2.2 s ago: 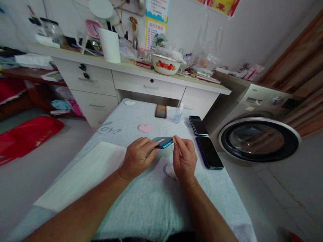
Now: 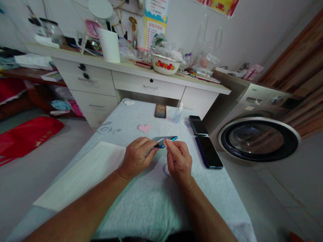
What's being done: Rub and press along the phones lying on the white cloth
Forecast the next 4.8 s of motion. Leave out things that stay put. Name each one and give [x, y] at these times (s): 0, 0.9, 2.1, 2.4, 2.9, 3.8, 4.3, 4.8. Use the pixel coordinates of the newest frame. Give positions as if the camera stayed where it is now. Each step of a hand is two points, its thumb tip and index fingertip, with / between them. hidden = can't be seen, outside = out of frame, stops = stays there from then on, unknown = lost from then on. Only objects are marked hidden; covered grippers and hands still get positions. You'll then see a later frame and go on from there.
right hand: [170, 151]/[166, 140] [168, 153]/[163, 141] [171, 150]/[167, 139] [168, 153]/[163, 141] [176, 145]/[173, 136] [171, 151]/[165, 140] [177, 144]/[173, 135] [173, 149]/[169, 137]

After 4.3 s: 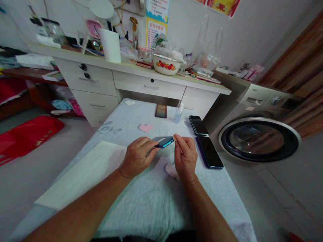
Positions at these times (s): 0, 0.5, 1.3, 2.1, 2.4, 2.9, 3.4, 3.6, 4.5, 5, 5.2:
right hand: [178, 144]/[174, 134] [174, 148]/[170, 137] [177, 145]/[174, 135] [174, 148]/[170, 137] [169, 152]/[164, 141] [173, 148]/[169, 137] [178, 142]/[175, 134] [178, 141]/[175, 134] [177, 140]/[173, 136] [179, 143]/[175, 136] [179, 143]/[174, 137]

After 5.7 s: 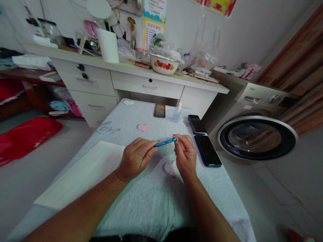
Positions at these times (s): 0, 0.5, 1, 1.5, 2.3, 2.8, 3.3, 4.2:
left hand: [155, 149]/[158, 145] [157, 150]/[159, 146] [156, 156]/[156, 158] [157, 155]/[155, 158] [156, 153]/[155, 156] [153, 151]/[151, 155] stops
right hand: [177, 141]/[173, 136] [179, 144]/[173, 137] [169, 149]/[162, 146] [165, 150]/[158, 148] [170, 146]/[164, 141] [165, 145]/[159, 142] [158, 149]/[153, 145] [176, 138]/[173, 136]

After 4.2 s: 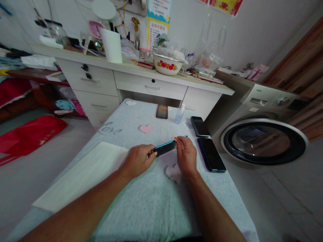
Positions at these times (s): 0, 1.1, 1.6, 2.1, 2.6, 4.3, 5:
right hand: [178, 141]/[175, 139] [168, 149]/[162, 144] [185, 139]/[180, 137] [175, 145]/[170, 141] [168, 148]/[162, 144] unknown

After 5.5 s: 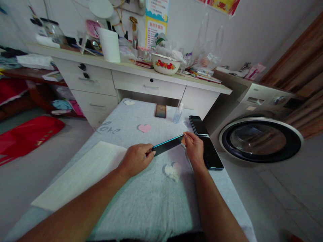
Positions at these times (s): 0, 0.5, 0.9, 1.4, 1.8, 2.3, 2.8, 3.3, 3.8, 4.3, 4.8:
right hand: [186, 135]/[183, 134] [180, 138]/[176, 136] [174, 140]/[170, 138] [173, 141]/[168, 139] [173, 141]/[168, 139] [172, 141]/[168, 139] [170, 143]/[165, 140] [169, 145]/[164, 141] [165, 148]/[159, 144] [164, 148]/[157, 144] [162, 149]/[156, 146]

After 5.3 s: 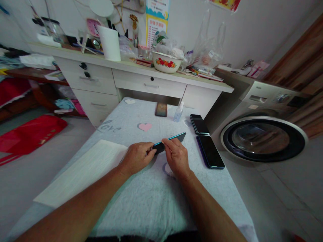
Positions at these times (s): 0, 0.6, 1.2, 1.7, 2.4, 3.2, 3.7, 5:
right hand: [167, 145]/[161, 141] [163, 147]/[157, 143] [165, 146]/[160, 142] [165, 146]/[160, 141] [163, 147]/[157, 143] [165, 146]/[159, 142] [169, 143]/[164, 139] [158, 149]/[153, 146]

